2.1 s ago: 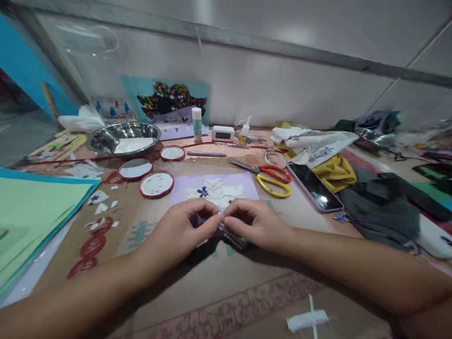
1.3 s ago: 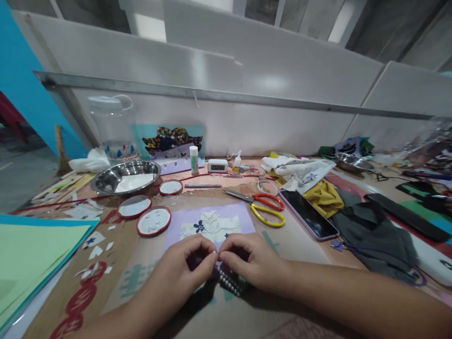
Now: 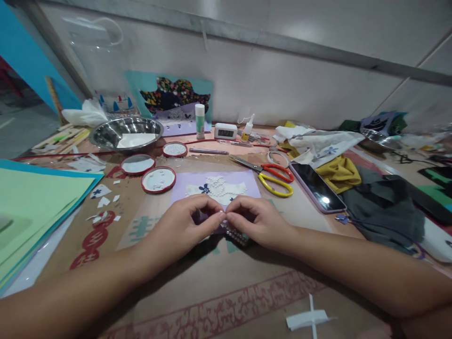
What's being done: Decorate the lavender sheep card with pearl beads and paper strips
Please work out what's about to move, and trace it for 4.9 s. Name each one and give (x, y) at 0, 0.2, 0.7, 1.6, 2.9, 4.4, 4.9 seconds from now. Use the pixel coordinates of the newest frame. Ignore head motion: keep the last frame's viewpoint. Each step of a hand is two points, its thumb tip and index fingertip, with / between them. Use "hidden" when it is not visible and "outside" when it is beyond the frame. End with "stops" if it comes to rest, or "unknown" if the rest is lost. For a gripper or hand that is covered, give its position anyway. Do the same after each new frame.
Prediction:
scissors with red and yellow handles: (264, 173) (264, 173) (264, 173) (264, 173) (267, 174) (277, 184) (275, 177)
right hand: (227, 217)/(226, 220) (227, 217)/(226, 221) (228, 215)/(227, 219) (228, 215)/(228, 216) (262, 177)/(254, 170) (280, 188)/(261, 178) (273, 183)/(262, 160)

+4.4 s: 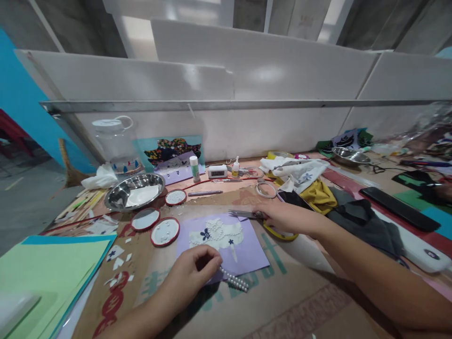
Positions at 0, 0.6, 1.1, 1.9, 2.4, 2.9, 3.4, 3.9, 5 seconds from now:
strip of pearl beads: (234, 280) (234, 281) (234, 286) (232, 288) (229, 278) (227, 271) (224, 268) (220, 256) (211, 276)
left hand: (226, 258)/(220, 267) (223, 259)/(221, 268) (222, 262)/(223, 268) (221, 262)/(222, 271) (219, 256)/(216, 265) (216, 251)/(214, 259) (215, 248)/(212, 258) (211, 242)/(211, 253) (215, 252)/(217, 257)
right hand: (269, 221)/(252, 213) (264, 216)/(251, 194) unknown

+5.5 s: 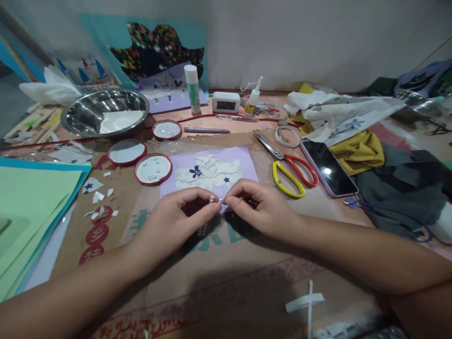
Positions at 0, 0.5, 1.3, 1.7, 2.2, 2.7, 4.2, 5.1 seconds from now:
strip of pearl beads: (214, 202) (215, 203) (214, 206) (213, 205) (204, 206) (203, 216) stops
left hand: (219, 205)/(217, 206) (219, 207)/(220, 211) (220, 208)/(222, 210) (218, 207)/(219, 212) (214, 205)/(216, 210) (214, 212)/(217, 216) stops
right hand: (226, 202)/(226, 206) (225, 204)/(226, 205) (225, 206)/(228, 208) (225, 205)/(228, 203) (238, 212)/(224, 209) (233, 211)/(225, 209) stops

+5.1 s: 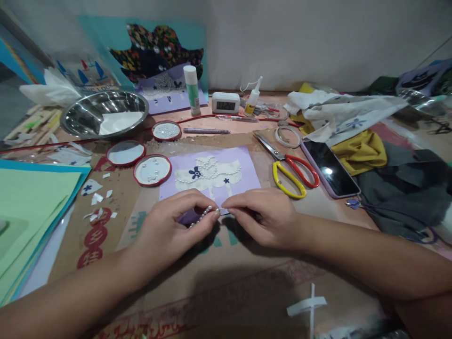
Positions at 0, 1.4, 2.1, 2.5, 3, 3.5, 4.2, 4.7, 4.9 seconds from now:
strip of pearl beads: (203, 216) (203, 212) (205, 216) (205, 217) (206, 216) (210, 205) (211, 202) (202, 203) (201, 207)
thin wooden toothpick: (226, 214) (227, 210) (226, 211) (226, 212) (225, 211) (232, 197) (225, 199) (238, 204) (235, 209)
left hand: (215, 210)/(217, 216) (210, 212)/(213, 216) (213, 213)/(218, 218) (214, 213)/(217, 219) (215, 213)/(219, 219) (213, 208)/(217, 212) (217, 208)/(220, 206) (210, 202)/(216, 202) (211, 205)/(217, 208)
right hand: (231, 212)/(222, 211) (233, 208)/(223, 209) (228, 209)/(220, 212) (227, 209)/(219, 214) (228, 208)/(220, 213) (233, 197)/(230, 204) (226, 198)/(227, 202) (223, 203)/(218, 198) (222, 207)/(216, 200)

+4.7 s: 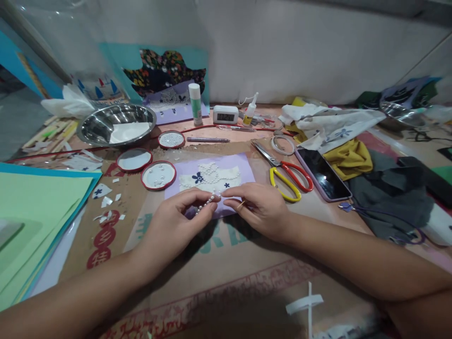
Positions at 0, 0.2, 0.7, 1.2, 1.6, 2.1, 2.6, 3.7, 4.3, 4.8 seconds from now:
strip of pearl beads: (206, 204) (205, 208) (215, 206) (213, 208) (217, 210) (214, 211) (211, 210) hidden (119, 219) (119, 219)
thin wooden toothpick: (239, 205) (236, 210) (229, 218) (233, 216) (234, 219) (234, 216) (234, 210) hidden hidden hidden
left hand: (213, 203)/(218, 204) (214, 206)/(220, 209) (214, 211)/(218, 215) (214, 211)/(218, 215) (215, 215)/(220, 216) (215, 215)/(219, 218) (217, 211)/(221, 214) unknown
right hand: (225, 204)/(220, 200) (224, 207)/(219, 202) (224, 213)/(222, 211) (227, 211)/(220, 208) (225, 214)/(221, 213) (224, 212)/(220, 211) (226, 209)/(222, 210) (226, 198)/(224, 201) (223, 207)/(219, 205) (221, 207)/(217, 207)

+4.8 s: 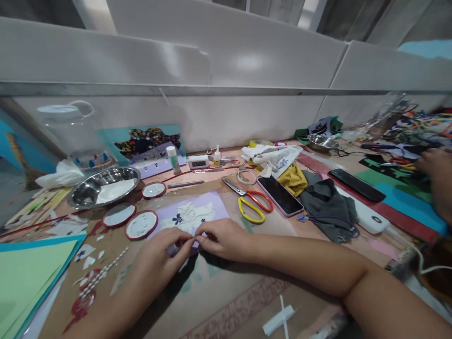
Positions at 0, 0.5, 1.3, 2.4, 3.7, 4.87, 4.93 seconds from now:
scissors with red and yellow handles: (247, 199) (247, 199) (247, 199) (236, 190) (222, 194) (207, 228) (206, 229)
left hand: (192, 240)/(193, 244) (193, 237)/(194, 240) (194, 239)/(196, 241) (195, 243)/(197, 248) (170, 206)/(175, 210) (170, 213)/(175, 220) (171, 213)/(175, 219)
right hand: (197, 241)/(195, 241) (218, 199)/(211, 198) (258, 194)/(249, 187) (242, 186)/(243, 184) (216, 208)/(213, 188) (194, 255)/(193, 227) (195, 254)/(193, 228)

